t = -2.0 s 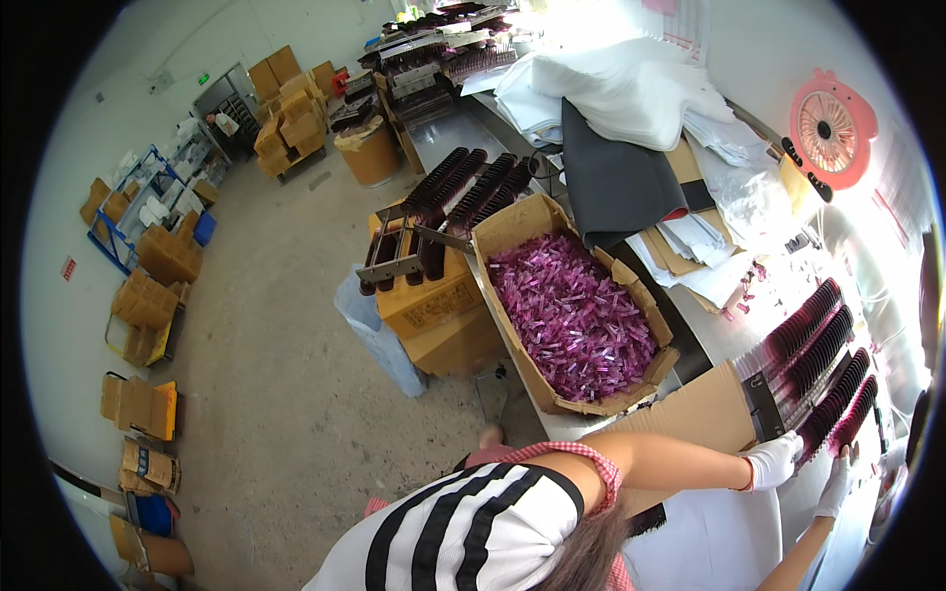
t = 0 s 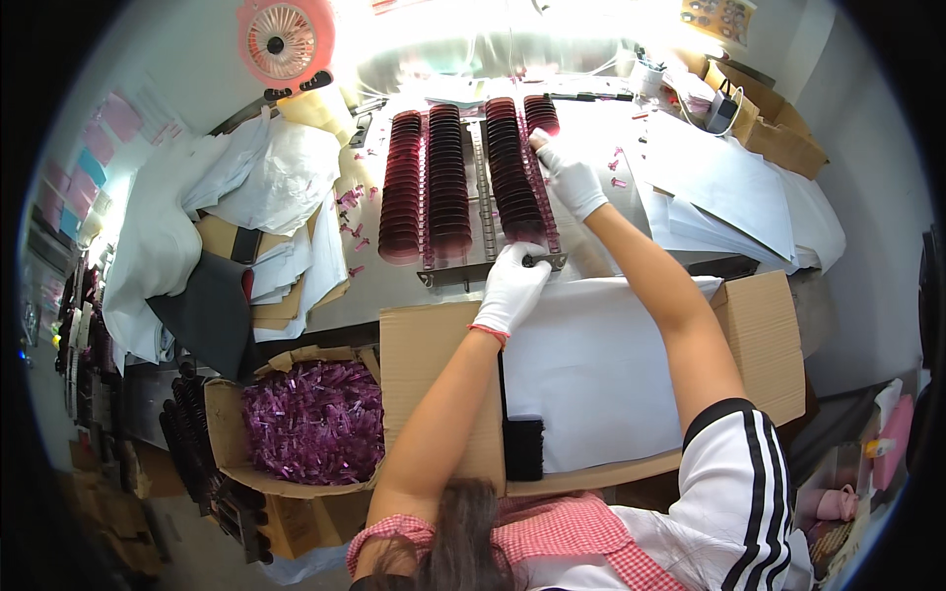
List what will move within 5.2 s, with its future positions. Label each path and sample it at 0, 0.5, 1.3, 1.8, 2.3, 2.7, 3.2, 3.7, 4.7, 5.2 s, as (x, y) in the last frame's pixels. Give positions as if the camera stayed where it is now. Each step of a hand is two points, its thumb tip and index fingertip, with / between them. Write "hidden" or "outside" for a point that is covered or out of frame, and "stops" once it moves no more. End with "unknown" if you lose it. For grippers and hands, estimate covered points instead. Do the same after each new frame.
metal lens rack: (479, 199) (479, 199) (479, 199) (479, 199) (479, 199) (479, 199) (479, 199) (479, 199) (475, 188) (462, 183)
batch of dark tinted lenses: (535, 260) (515, 260) (522, 260) (514, 258) (530, 261) (533, 261) (554, 270) (689, 362) hidden hidden
left hand: (544, 262)/(542, 254) (530, 247)/(530, 244) (540, 261)/(540, 258) (524, 236)/(514, 230) (553, 267)/(544, 263) (551, 268)/(543, 261) (519, 238)/(533, 219) (655, 360)/(661, 359) (456, 259)/(433, 249) (479, 259)/(458, 245)
right hand: (544, 160)/(528, 135) (556, 150)/(560, 131) (540, 138)/(523, 113) (545, 160)/(542, 143) (527, 122)/(522, 104) (539, 122)/(525, 106) (556, 243)/(547, 215) (686, 371)/(681, 343) (501, 262)/(500, 216) (483, 228)/(457, 194)

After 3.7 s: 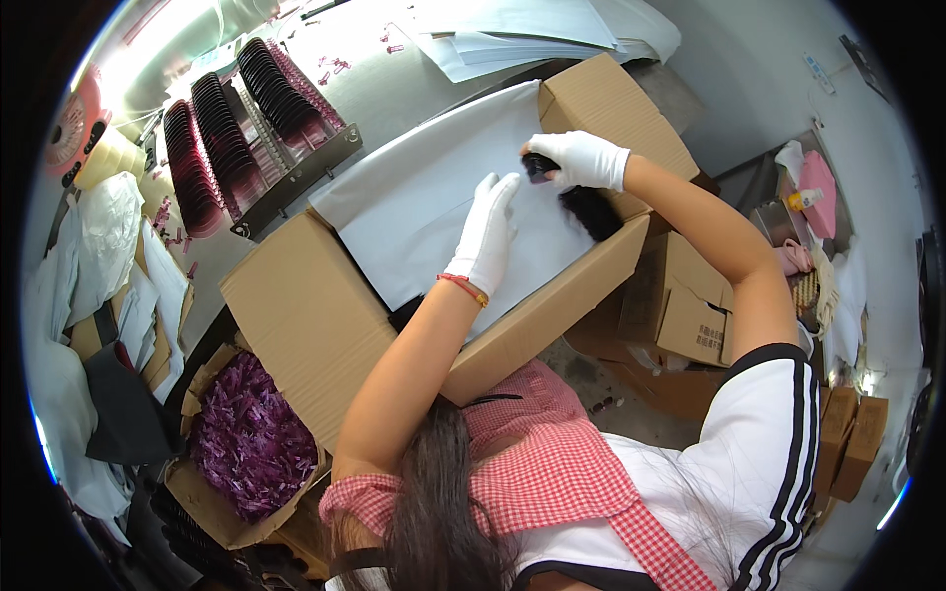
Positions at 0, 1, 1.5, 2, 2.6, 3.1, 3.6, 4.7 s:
metal lens rack: (263, 145) (258, 125) (244, 126) (246, 142) (246, 143) (248, 135) (247, 150) (251, 165)
batch of dark tinted lenses: (540, 165) hidden hidden hidden hidden hidden hidden (574, 190)
batch of dark tinted lenses: (226, 136) (226, 136) (226, 136) (211, 135) (220, 120) (234, 123) hidden (310, 178)
left hand: (498, 176)/(508, 176) (267, 201)/(246, 206) (287, 187)/(265, 188) (271, 193)/(252, 198) (287, 163)/(286, 168) (324, 170)/(303, 168) (320, 174)/(307, 166) (321, 180)/(315, 172)
right hand: (546, 179)/(525, 155) (300, 173)/(284, 135) (278, 157)/(242, 143) (266, 126)/(239, 117) (245, 115)/(238, 113) (255, 138)/(227, 121) (240, 147)/(210, 143) (218, 161)/(194, 136)

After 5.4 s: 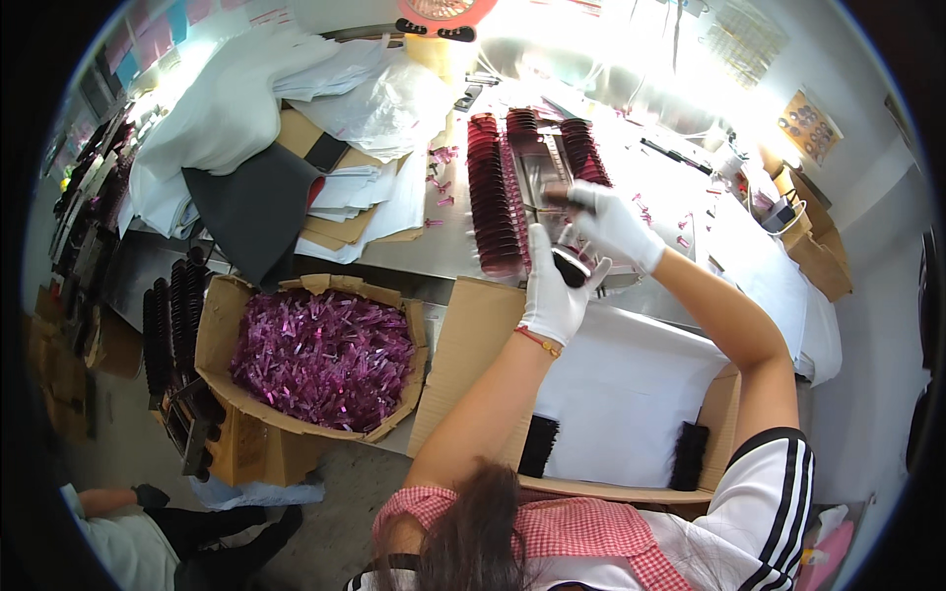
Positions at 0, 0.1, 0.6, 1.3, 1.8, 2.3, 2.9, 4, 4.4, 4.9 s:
metal lens rack: (544, 185) (544, 185) (546, 209) (543, 213) (545, 213) (530, 207) (530, 207) (529, 207) (531, 205) (545, 204)
batch of dark tinted lenses: (569, 267) (573, 256) (574, 285) (571, 280) (572, 277) (609, 283) (696, 406) hidden hidden (698, 415)
batch of dark tinted lenses: (489, 192) (489, 192) (489, 192) (489, 192) (489, 192) (489, 192) (489, 192) (487, 199) (487, 202) (552, 282)
left hand: (536, 225)/(561, 226) (547, 219)/(564, 223) (580, 286)/(567, 260) (579, 298)/(582, 281) (580, 296)/(581, 279) (578, 251)/(589, 237) (687, 399)/(684, 399) (505, 260)/(468, 222) (482, 235)/(474, 213) (525, 306)/(506, 288)
right hand: (567, 216)/(546, 191) (571, 256)/(550, 231) (515, 136)/(528, 117) (508, 148)/(508, 114) (513, 128)/(494, 110) (594, 293)/(594, 256) (693, 415)/(688, 391) (542, 282)/(551, 282) (542, 284)/(550, 278) (522, 291)/(533, 247)

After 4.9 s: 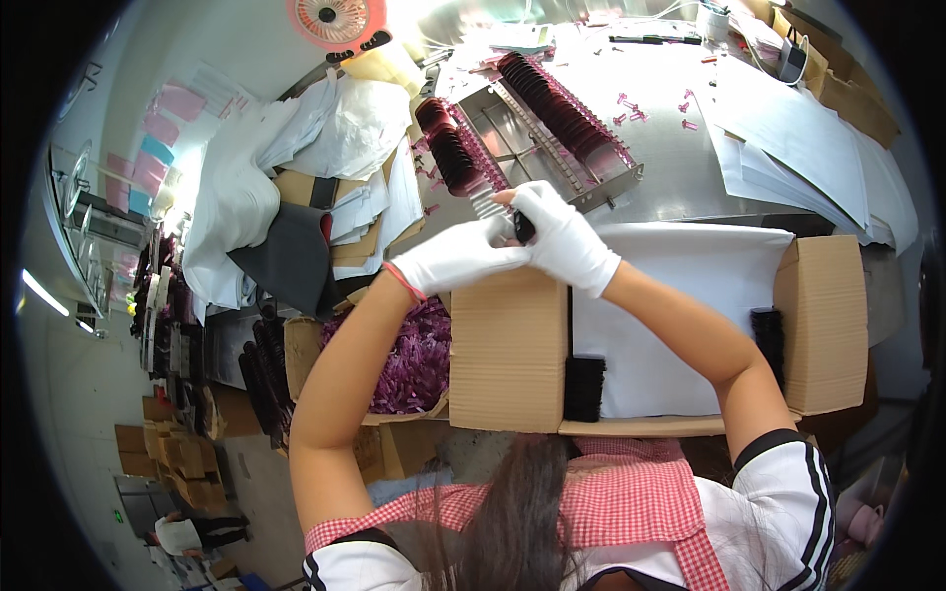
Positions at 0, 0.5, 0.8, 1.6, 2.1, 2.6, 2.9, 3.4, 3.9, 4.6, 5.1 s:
batch of dark tinted lenses: (522, 226) (541, 206) (540, 186) (540, 206) (542, 183) (599, 299) (584, 371) (584, 373) (592, 356) stops
left hand: (517, 256)/(503, 244) (480, 175)/(459, 174) (460, 176)/(441, 169) (462, 154)/(436, 144) (469, 168)/(465, 170) (623, 309)/(606, 268) (597, 374)/(587, 362) (629, 340)/(609, 319) (445, 115)/(435, 106) (494, 145)/(481, 142) (574, 166)/(541, 118)
right hand: (509, 243)/(499, 199) (536, 226)/(521, 202) (524, 208)/(515, 167) (532, 224)/(521, 198) (519, 209)/(523, 154) (602, 349)/(600, 254) (659, 340)/(657, 283) (582, 253)/(567, 214) (535, 227)/(556, 222) (512, 218)/(533, 137) (636, 176)/(643, 143)

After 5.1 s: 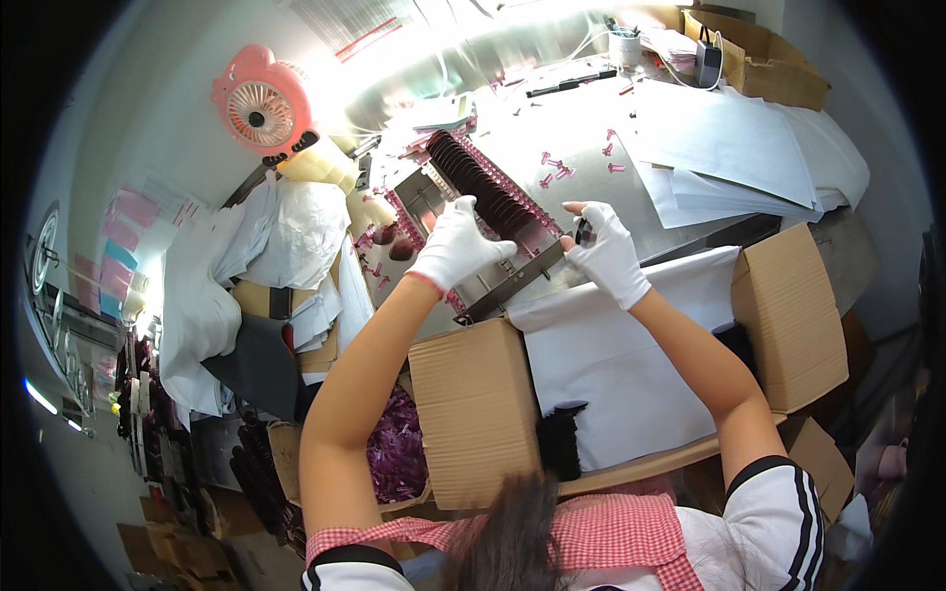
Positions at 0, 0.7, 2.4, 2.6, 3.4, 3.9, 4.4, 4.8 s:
batch of dark tinted lenses: (485, 189) (478, 189) (506, 252) (508, 239) (496, 254) (503, 225) (488, 229) (485, 252)
left hand: (506, 244)/(468, 201) (542, 239)/(522, 232) (501, 185)/(496, 184) (472, 191)/(462, 190) (483, 175)/(450, 164) (467, 185)/(459, 176) (446, 194)/(444, 186) (468, 151)/(443, 124)
right hand: (568, 239)/(569, 205) (552, 259)/(547, 218) (513, 266)/(510, 235) (504, 251)/(508, 216) (500, 271)/(492, 245) (484, 239)/(498, 204) (485, 249)/(478, 212) (489, 272)/(462, 229)

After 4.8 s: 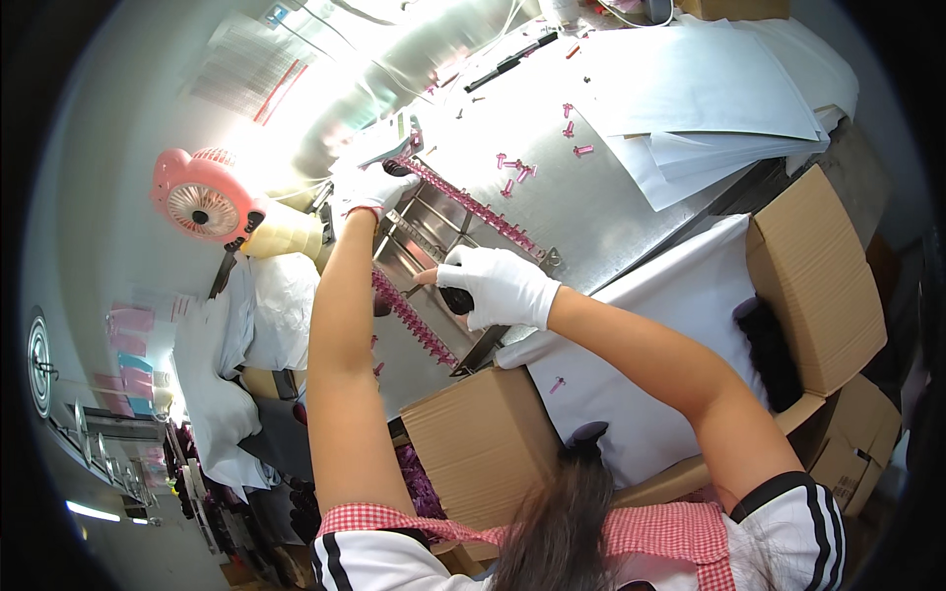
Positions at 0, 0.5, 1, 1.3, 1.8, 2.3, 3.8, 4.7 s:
metal lens rack: (440, 254) (440, 254) (440, 254) (440, 254) (440, 254) (440, 254) (334, 291) (363, 488)
batch of dark tinted lenses: (457, 298) (456, 262) (515, 372) (574, 411) hidden hidden (564, 436) (564, 436)
left hand: (417, 177)/(383, 155) (397, 184)/(390, 183) (523, 336)/(513, 309) (585, 427)/(578, 397) (608, 405)/(582, 402) (601, 400)/(591, 387) (412, 370)/(307, 399) (365, 509)/(312, 494)
right hand: (468, 317)/(424, 280) (449, 287)/(450, 234) (519, 398)/(489, 321) (590, 361)/(575, 344) (556, 366)/(556, 360) (471, 420)/(475, 406) (313, 297)/(346, 275) (435, 425)/(446, 418)

